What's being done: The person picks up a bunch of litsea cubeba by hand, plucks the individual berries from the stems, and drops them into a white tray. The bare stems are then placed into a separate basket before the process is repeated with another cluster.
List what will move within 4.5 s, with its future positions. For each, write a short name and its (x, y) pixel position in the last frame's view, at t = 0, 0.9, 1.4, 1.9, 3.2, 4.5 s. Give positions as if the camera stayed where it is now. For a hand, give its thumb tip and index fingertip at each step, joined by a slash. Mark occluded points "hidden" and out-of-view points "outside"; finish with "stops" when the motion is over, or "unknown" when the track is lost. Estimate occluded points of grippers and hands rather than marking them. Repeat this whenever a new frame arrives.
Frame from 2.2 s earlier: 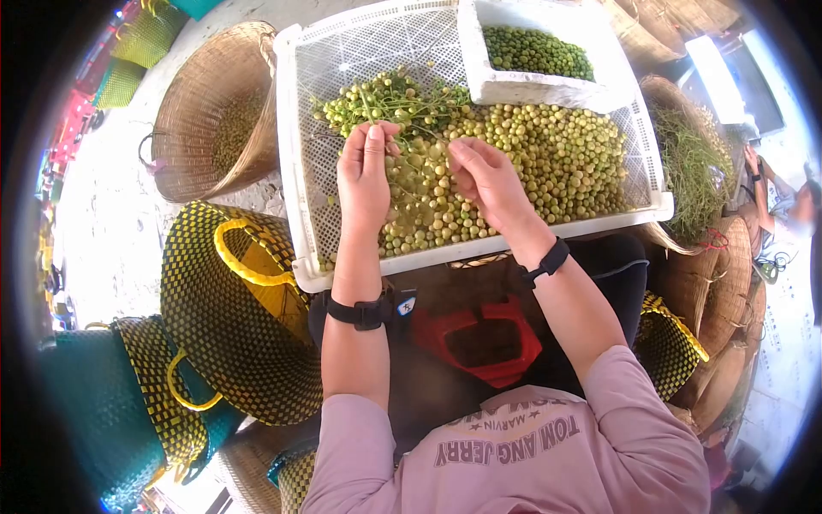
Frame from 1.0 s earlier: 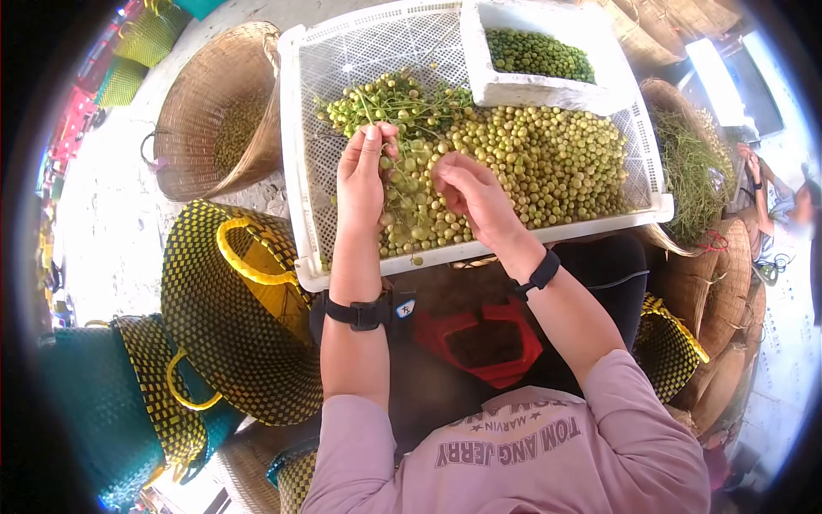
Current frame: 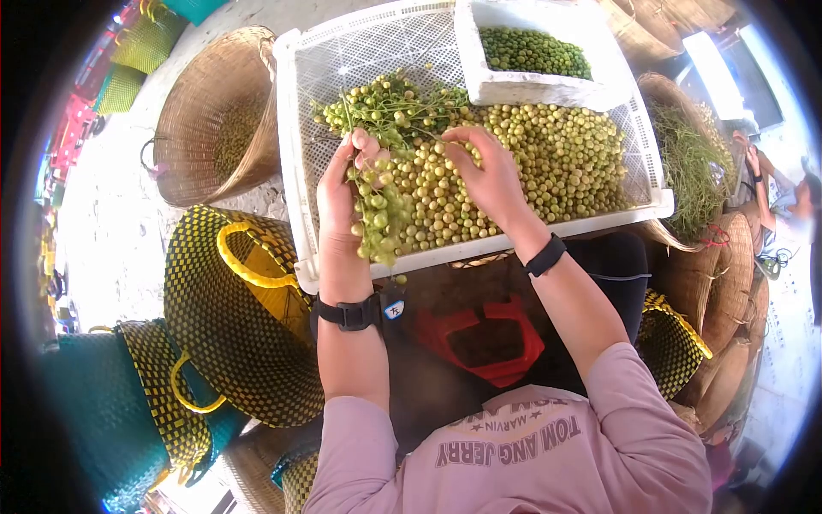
stem cluster of green litsea berries: (375, 197) (389, 176) (392, 160) (393, 160) (385, 158) (383, 156)
left hand: (352, 138)/(358, 147) (351, 133)/(365, 134) (360, 131)/(367, 132) (353, 133)/(361, 132) (329, 138)/(338, 136) (329, 137)/(340, 132)
right hand: (454, 146)/(455, 137) (439, 181)/(426, 183) (418, 190)/(427, 175) (414, 178)/(434, 171) (424, 188)/(431, 179) (406, 182)/(416, 179)

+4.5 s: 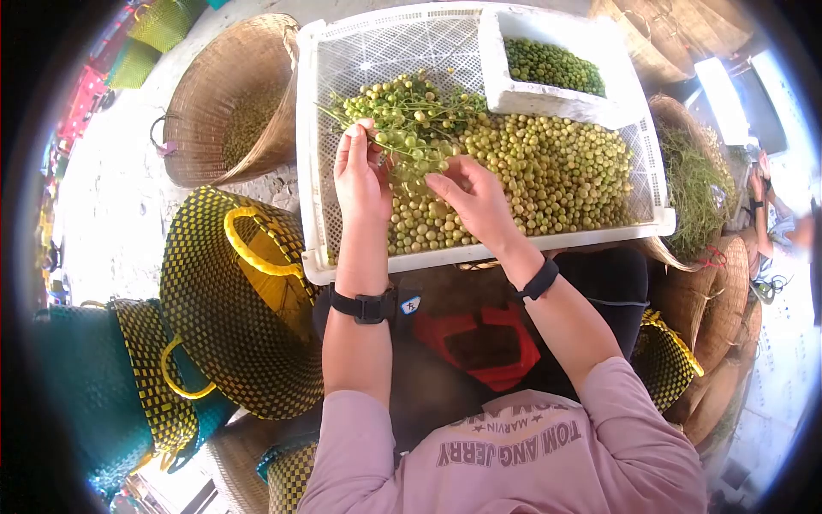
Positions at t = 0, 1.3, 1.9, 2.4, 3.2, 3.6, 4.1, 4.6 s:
stem cluster of green litsea berries: (408, 152) (412, 141) (409, 160) (421, 161) (420, 162) (420, 176) (407, 177) (413, 185)
left hand: (356, 127)/(367, 123) (383, 126)/(392, 118) (371, 130)/(383, 122) (395, 131)/(407, 127) (394, 131)/(403, 124) (385, 132)/(400, 124) (374, 130)/(386, 120) (383, 133)/(398, 121)
right hand: (429, 178)/(437, 177) (429, 178)/(431, 172) (483, 138)/(484, 138) (431, 152)/(442, 150) (436, 158)/(439, 150) (445, 139)/(439, 134) (485, 150)/(480, 152) (436, 180)/(438, 182)

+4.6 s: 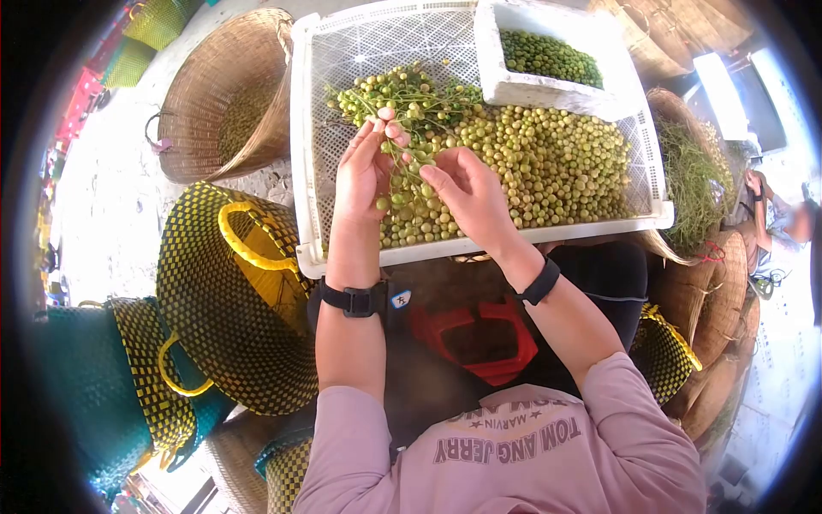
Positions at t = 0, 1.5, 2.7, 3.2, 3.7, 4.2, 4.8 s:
stem cluster of green litsea berries: (406, 176) (387, 166) (385, 165) (378, 163) (378, 165) (374, 165) (383, 170)
left hand: (375, 124)/(390, 112) (346, 125)/(350, 113) (345, 125)/(354, 110) (342, 126)/(345, 112) (345, 126)/(347, 115) (344, 127)/(345, 113) (352, 126)/(357, 105)
right hand: (429, 171)/(432, 173) (440, 188)/(446, 185) (419, 171)/(414, 178) (416, 196)/(416, 193) (407, 200)/(414, 187) (417, 186)/(406, 199) (419, 178)/(414, 184)

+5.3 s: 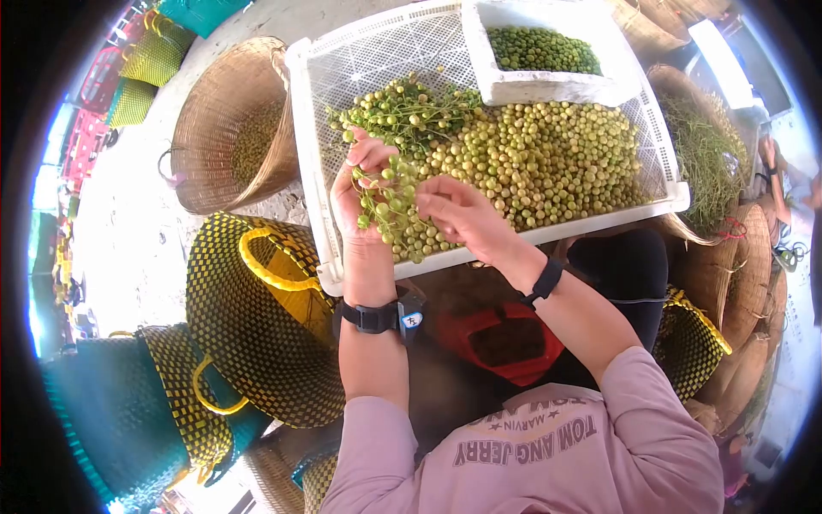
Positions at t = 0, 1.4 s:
right hand: (422, 199)/(416, 201) (484, 185)/(481, 163)

